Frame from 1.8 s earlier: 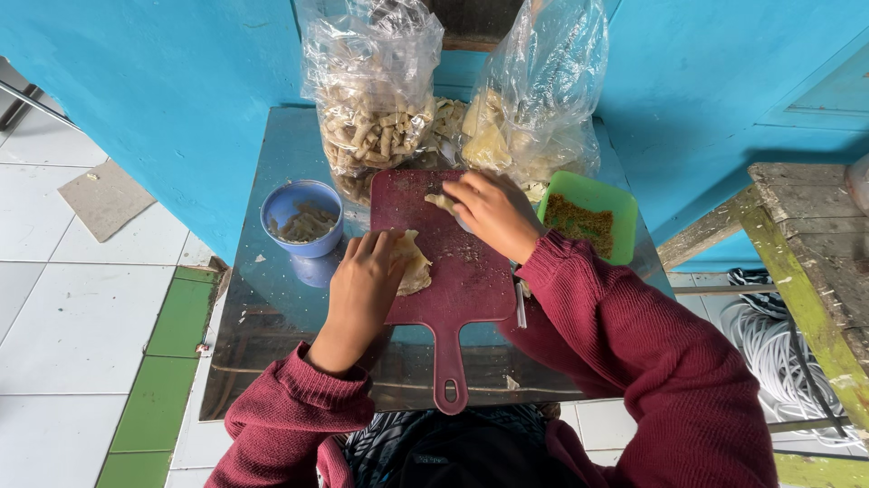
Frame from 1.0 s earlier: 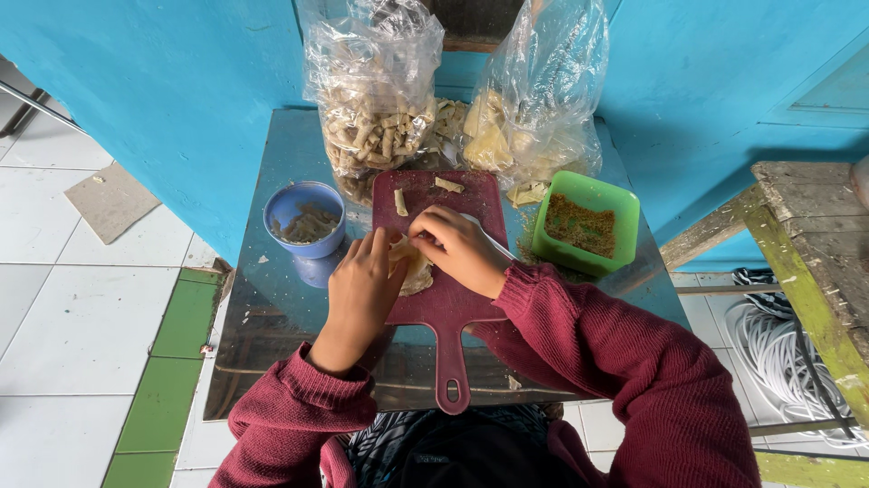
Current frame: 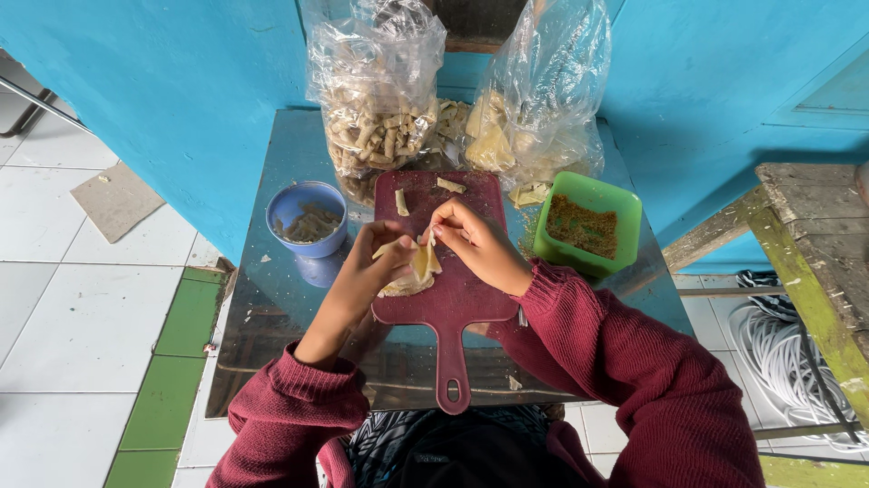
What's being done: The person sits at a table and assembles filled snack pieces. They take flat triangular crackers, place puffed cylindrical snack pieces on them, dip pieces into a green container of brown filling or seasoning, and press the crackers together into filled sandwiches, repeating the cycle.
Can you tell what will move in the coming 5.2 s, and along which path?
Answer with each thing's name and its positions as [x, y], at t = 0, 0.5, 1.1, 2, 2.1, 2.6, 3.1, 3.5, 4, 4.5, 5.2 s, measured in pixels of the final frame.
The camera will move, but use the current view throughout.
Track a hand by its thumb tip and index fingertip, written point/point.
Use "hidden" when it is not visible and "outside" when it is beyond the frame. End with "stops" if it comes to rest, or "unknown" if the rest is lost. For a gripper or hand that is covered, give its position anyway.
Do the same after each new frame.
blue plastic cup of paste: [307, 220] [307, 220] [307, 220] [307, 220] [307, 220] [307, 220] [307, 220] [307, 220] [307, 220] [328, 208] [433, 234]
white plastic spoon: [473, 222] [473, 222] [473, 222] [473, 222] [473, 222] [473, 222] [473, 222] [473, 222] [484, 227] [473, 240] hidden
single triangular pastry wrapper: [422, 255] [437, 254] [436, 271] [441, 271] [455, 255] [453, 280] [458, 277] [464, 279] [472, 284] stops
stack of triangular pastry wrappers: [409, 275] [395, 244] [401, 260] [405, 266] [409, 272] [406, 270] [410, 277] [413, 269] [396, 266] stops
left hand: [401, 242]/[399, 228] [409, 250]/[424, 245] [423, 265]/[421, 248] [417, 261]/[429, 246] [409, 251]/[420, 240] [388, 236]/[396, 235] [408, 261]/[407, 248] [397, 251]/[408, 228] [371, 253]/[384, 225] [363, 229]/[285, 174] [429, 287]/[445, 264]
right hand: [438, 230]/[434, 229] [446, 228]/[442, 224] [450, 256]/[448, 248] [455, 264]/[447, 254] [467, 255]/[458, 248] [475, 275]/[470, 272] [486, 286]/[473, 281] [497, 285]/[473, 280] [492, 249]/[490, 234] [489, 249]/[482, 238] [448, 284]/[440, 270]

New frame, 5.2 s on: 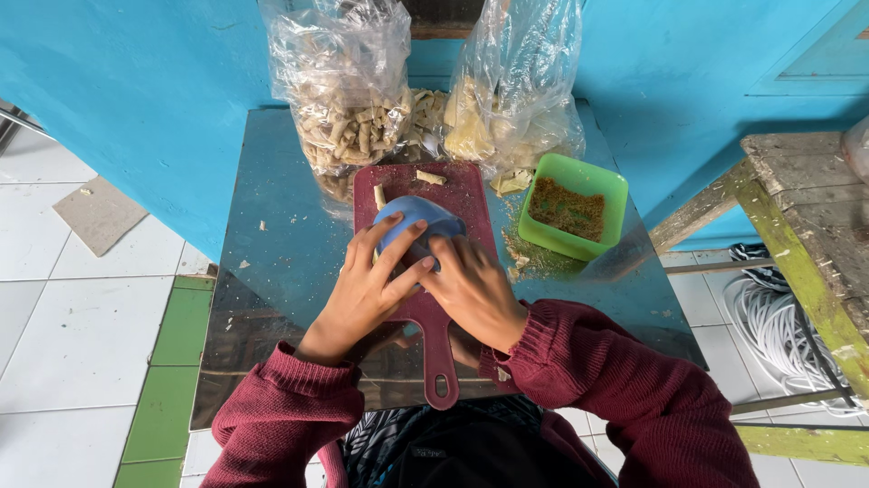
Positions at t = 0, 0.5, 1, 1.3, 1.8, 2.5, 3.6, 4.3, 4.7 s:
blue plastic cup of paste: [415, 228] [405, 223] [396, 219] [407, 235] [401, 236] [292, 212] [303, 221] stops
white plastic spoon: hidden hidden [434, 251] [434, 273] [436, 286] [475, 231] [469, 217] [470, 225] [470, 225]
left hand: [417, 282]/[430, 257] [404, 275]/[414, 251] [396, 268]/[412, 256] [404, 288]/[437, 278] [400, 283]/[421, 273] [343, 231]/[234, 194] [431, 307]/[446, 288] [426, 299]/[435, 277] [436, 291]/[429, 285]
right hand: [435, 278]/[427, 264] [445, 278]/[410, 268] [450, 261]/[424, 245] [443, 277]/[417, 268] [442, 293]/[413, 283] [493, 252]/[450, 244] [499, 249]/[483, 231] [544, 227]/[534, 219] [536, 225]/[545, 219]

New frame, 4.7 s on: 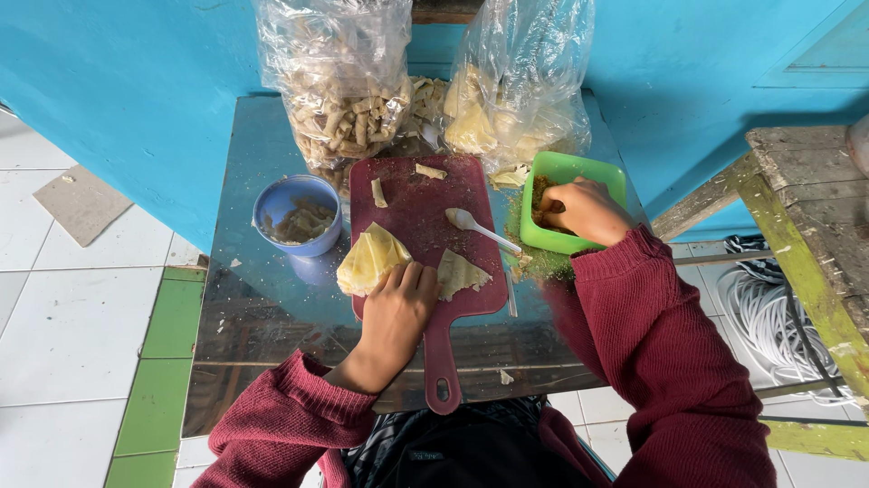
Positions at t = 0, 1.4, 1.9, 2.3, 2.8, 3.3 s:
left hand: [435, 287]/[428, 281] [446, 288]/[428, 275] [455, 293]/[421, 288] [453, 292]/[433, 275] [450, 295]/[451, 282] [454, 290]/[445, 276]
right hand: [536, 219]/[545, 212] [465, 280]/[454, 272] [456, 289]/[451, 278] [458, 277]/[462, 271] [479, 280]/[486, 269] [469, 279]/[463, 270]

